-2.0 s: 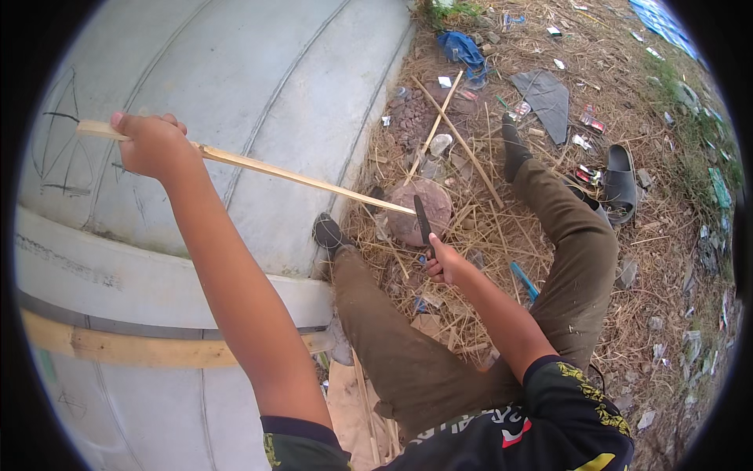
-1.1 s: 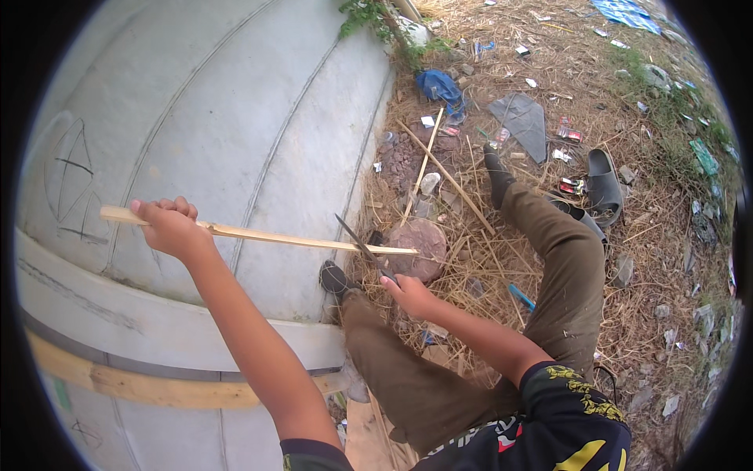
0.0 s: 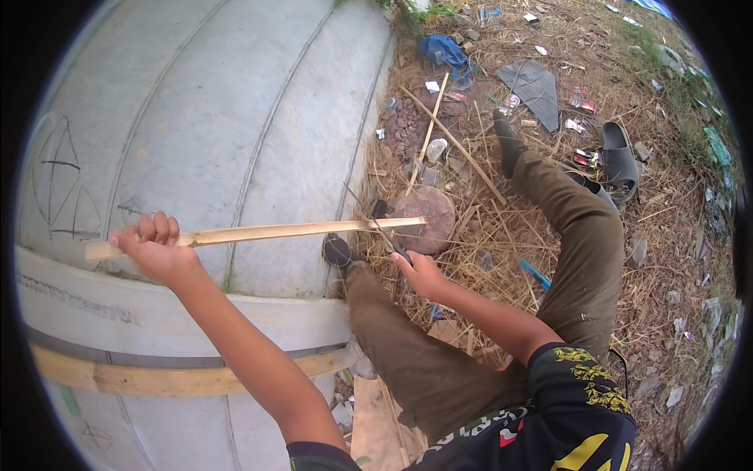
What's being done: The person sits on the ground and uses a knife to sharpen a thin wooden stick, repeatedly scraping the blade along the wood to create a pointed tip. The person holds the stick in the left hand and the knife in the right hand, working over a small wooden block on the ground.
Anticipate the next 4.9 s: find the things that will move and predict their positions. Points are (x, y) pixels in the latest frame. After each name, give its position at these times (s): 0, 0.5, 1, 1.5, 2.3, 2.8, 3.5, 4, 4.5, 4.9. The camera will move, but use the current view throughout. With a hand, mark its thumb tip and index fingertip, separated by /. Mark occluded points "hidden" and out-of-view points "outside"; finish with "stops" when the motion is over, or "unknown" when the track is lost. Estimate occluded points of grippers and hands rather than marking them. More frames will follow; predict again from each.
long thin wooden stick: (259, 232) (264, 224) (256, 220) (257, 224) (258, 224) (252, 222) (252, 222) (256, 217) (254, 213) (259, 227)
black-bladed knife: (381, 230) (429, 235) (431, 238) (437, 241) (408, 224) (438, 229) (422, 218) (435, 235) (439, 254) (469, 171)
left hand: (112, 235)/(141, 245) (114, 228)/(144, 237) (111, 216)/(139, 228) (109, 227)/(139, 237) (113, 221)/(141, 237) (112, 219)/(142, 235) (120, 206)/(145, 228) (122, 203)/(148, 225) (118, 195)/(143, 219) (129, 209)/(150, 234)
right hand: (396, 256)/(406, 269) (433, 251)/(443, 272) (441, 258)/(453, 279) (438, 265)/(451, 284) (421, 235)/(434, 256) (447, 246)/(458, 271) (428, 256)/(437, 262) (446, 278)/(452, 276) (449, 284)/(453, 288) (426, 219)/(429, 227)

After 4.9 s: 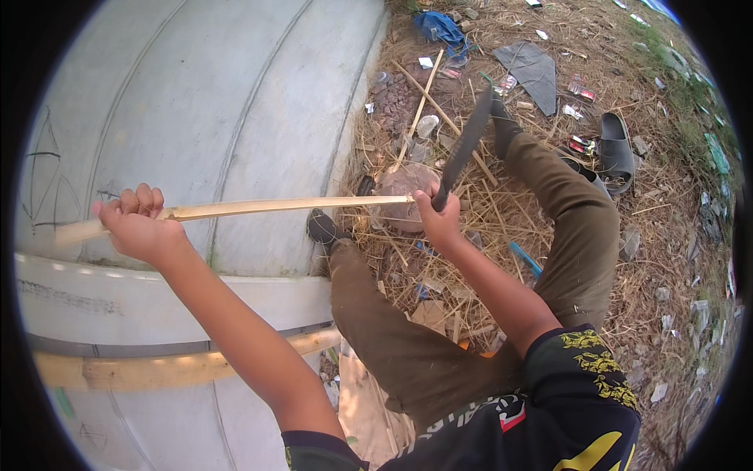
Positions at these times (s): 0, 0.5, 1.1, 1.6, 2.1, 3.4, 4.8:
long thin wooden stick: (239, 207) (232, 200) (228, 202) (230, 196) (227, 200) (224, 167) (234, 179)
black-bladed knife: (462, 151) (409, 174) (432, 156) (379, 156) (433, 178) (435, 233) (428, 231)
left hand: (103, 196)/(125, 221) (105, 180)/(125, 211) (117, 167)/(122, 194) (115, 164)/(125, 192) (116, 169)/(127, 206) (112, 122)/(135, 158) (115, 135)/(130, 163)
right hand: (415, 198)/(418, 207) (401, 206)/(408, 216) (408, 201)/(416, 210) (403, 217)/(415, 218) (429, 215)/(433, 221) (445, 256)/(454, 256) (435, 250)/(446, 251)

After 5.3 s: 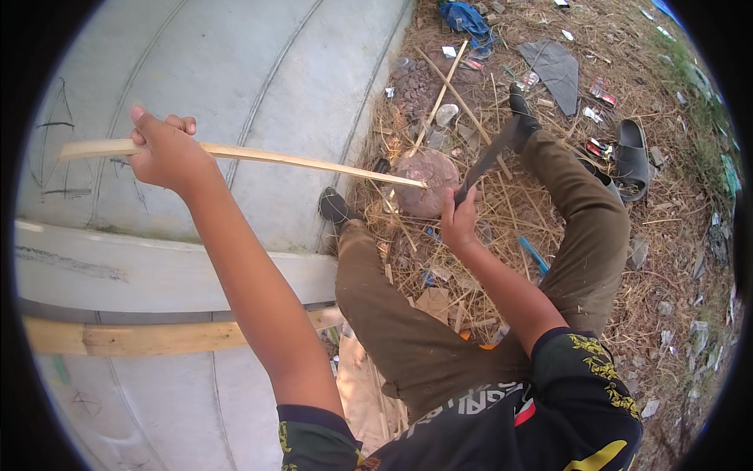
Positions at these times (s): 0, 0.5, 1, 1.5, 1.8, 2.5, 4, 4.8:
long thin wooden stick: (247, 153) (245, 160) (249, 154) (250, 161) (249, 154) (248, 145) (255, 257) (266, 273)
black-bladed knife: (485, 162) (469, 107) (439, 99) (416, 173) (439, 174) (415, 126) (413, 218) (390, 221)
left hand: (140, 111)/(151, 132) (141, 117)/(150, 138) (148, 114)/(154, 129) (148, 123)/(151, 139) (148, 115)/(152, 133) (161, 96)/(161, 116) (125, 271)/(146, 311) (158, 302)/(154, 320)
right hand: (448, 191)/(453, 193) (440, 165)/(440, 172) (436, 156)/(439, 166) (420, 208)/(425, 214) (436, 211)/(441, 218) (416, 165)/(419, 180) (420, 239)/(429, 249) (404, 247)/(418, 255)

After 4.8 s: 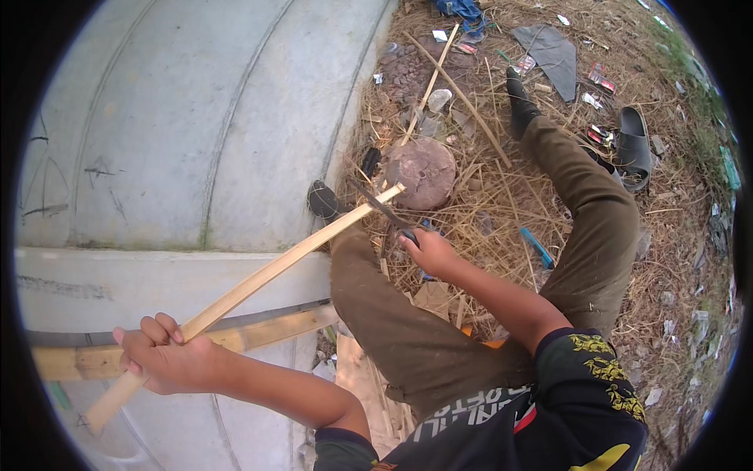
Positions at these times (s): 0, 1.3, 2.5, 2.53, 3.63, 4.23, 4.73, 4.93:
long thin wooden stick: (253, 284) (233, 247) (358, 304) (358, 302) (185, 434) (276, 373) (255, 393) (257, 344)
black-bladed knife: (386, 212) (363, 211) (502, 153) (505, 151) (556, 191) (515, 197) (378, 224) (424, 210)
left hand: (137, 328)/(135, 347) (101, 264)/(111, 296) (291, 357)/(312, 349) (293, 355)/(319, 349) (177, 427)/(198, 395) (255, 362)/(258, 336) (204, 414)/(245, 386) (176, 391)/(224, 369)
right hand: (402, 240)/(417, 247) (398, 231)/(409, 233) (452, 182)/(457, 173) (455, 178)/(460, 170) (513, 204)/(515, 217) (496, 213)/(499, 223) (416, 254)/(428, 255) (430, 234)/(438, 239)

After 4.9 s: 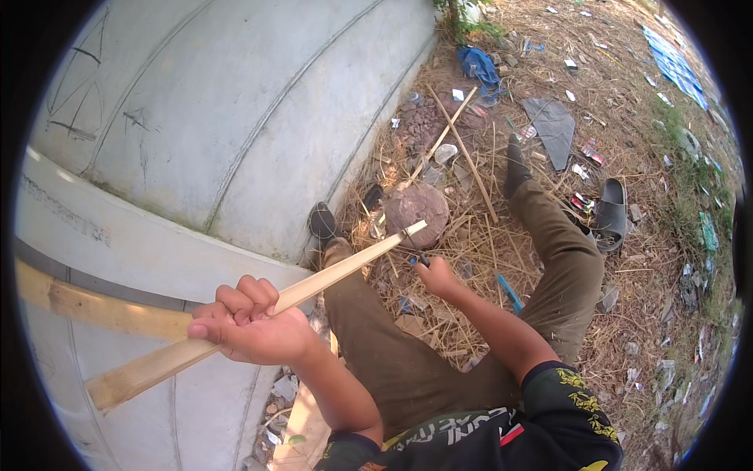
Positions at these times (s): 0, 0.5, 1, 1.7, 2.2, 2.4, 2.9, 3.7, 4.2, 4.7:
long thin wooden stick: (273, 306) (293, 297) (290, 302) (339, 308) (304, 321) (305, 320) (298, 322) (263, 297) (226, 256) (217, 230)
black-bladed knife: (413, 245) (367, 246) (353, 278) (401, 235) (395, 239) (376, 257) (402, 246) (385, 242) (383, 205) (384, 170)
left hand: (182, 331)/(232, 326) (179, 341)/(225, 340) (184, 342)/(229, 339) (221, 392)/(256, 377) (166, 421)/(203, 418) (156, 438)/(180, 434) (211, 402)/(254, 349) (164, 341)/(208, 321) (151, 272)/(203, 260) (156, 237)/(215, 234)
right hand: (415, 267)/(421, 273) (398, 277)/(407, 280) (401, 279)/(407, 281) (416, 277)/(419, 280) (420, 279)/(423, 282) (410, 282)/(413, 285) (410, 268)/(415, 270) (397, 265)/(408, 267) (409, 244)/(420, 251) (408, 230)/(411, 240)

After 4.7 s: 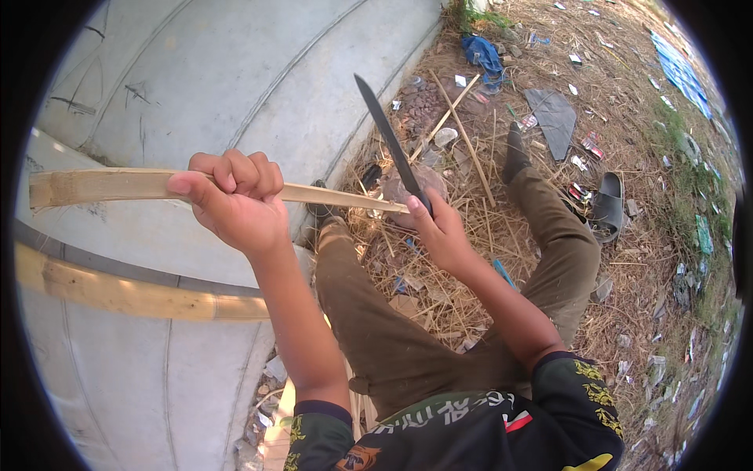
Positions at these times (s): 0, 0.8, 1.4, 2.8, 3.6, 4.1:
long thin wooden stick: (226, 185) (231, 194) (261, 239) (262, 187) (317, 135) (400, 88)
black-bladed knife: (394, 144) (401, 223) (333, 224) (434, 229) (413, 230) (476, 175)
left hand: (160, 188)/(221, 191) (163, 196)/(226, 194) (152, 268)/(204, 255) (168, 198)/(233, 196) (297, 159)/(354, 176) (407, 90)/(395, 133)
right hand: (415, 205)/(416, 216) (404, 237)/(408, 263) (385, 245)/(395, 255) (440, 226)/(442, 245) (436, 240)/(439, 259) (484, 209)/(481, 229)

